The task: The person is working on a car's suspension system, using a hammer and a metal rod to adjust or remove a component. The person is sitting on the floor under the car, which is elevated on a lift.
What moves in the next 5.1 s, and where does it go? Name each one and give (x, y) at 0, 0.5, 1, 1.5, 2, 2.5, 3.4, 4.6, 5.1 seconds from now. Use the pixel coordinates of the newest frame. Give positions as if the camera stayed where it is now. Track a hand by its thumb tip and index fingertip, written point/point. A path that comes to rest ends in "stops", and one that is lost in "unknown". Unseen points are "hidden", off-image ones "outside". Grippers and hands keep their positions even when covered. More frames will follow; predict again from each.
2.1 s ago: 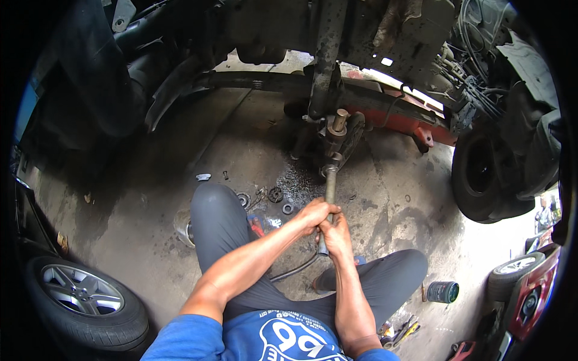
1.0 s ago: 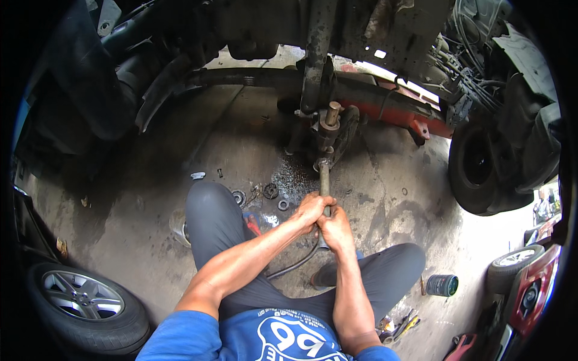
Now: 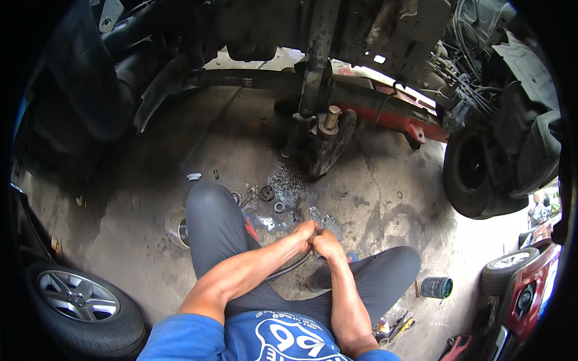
metal hammer with steel pipe handle: (309, 226) (306, 235) (307, 227) (334, 201) (323, 213) (297, 225) (293, 207) (306, 210) (312, 205)
left hand: (319, 224)/(321, 229) (314, 232)/(316, 237) (314, 227)/(316, 233) (335, 214)/(339, 200) (321, 234)/(309, 231) (249, 151)/(242, 139) (265, 160)/(260, 149) (264, 165)/(258, 155) (268, 167)/(259, 158)
right hand: (310, 239)/(311, 241) (302, 239)/(301, 241) (303, 237)/(301, 236) (339, 211)/(328, 205) (317, 204)/(317, 207) (288, 218)/(286, 219) (285, 206)/(283, 207) (299, 206)/(297, 205) (305, 200)/(304, 201)

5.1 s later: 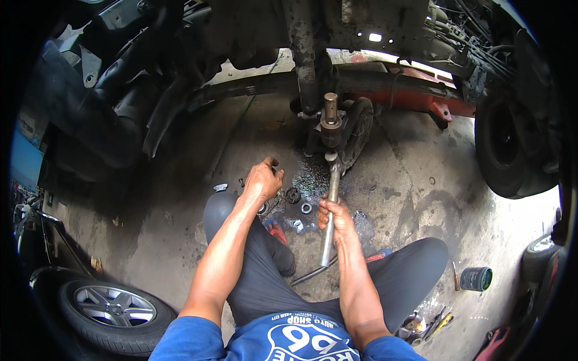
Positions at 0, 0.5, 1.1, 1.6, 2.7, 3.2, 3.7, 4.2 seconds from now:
metal hammer with steel pipe handle: (331, 204) (337, 201) (337, 195) (336, 193) (313, 219) (305, 203) (284, 206) (289, 256)
left hand: (281, 171)/(273, 163) (280, 174)/(273, 168) (283, 175)/(275, 171) (282, 178)/(273, 173) (264, 182)/(257, 180) (234, 156)/(229, 150) (298, 85)/(291, 83) (300, 127)/(302, 133)
right hand: (324, 200)/(323, 201) (331, 194)/(329, 195) (331, 192)/(329, 192) (332, 196)/(331, 195) (316, 206)/(314, 207) (311, 190)/(309, 192) (282, 202)/(284, 199) (286, 261)/(287, 257)

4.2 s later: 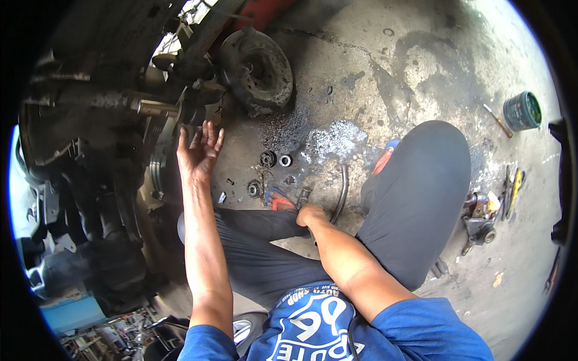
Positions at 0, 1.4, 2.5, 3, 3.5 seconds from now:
metal hammer with steel pipe handle: (305, 213) (184, 168) (201, 174) (207, 175) (229, 179)
left hand: (184, 129)/(200, 124) (167, 196)/(156, 195) (167, 210)/(153, 204) (169, 208)/(152, 207) (168, 202)/(156, 201)
right hand: (304, 220)/(306, 214) (173, 161)/(177, 163) (192, 161)/(193, 164) (199, 162)/(199, 167) (230, 156)/(229, 162)

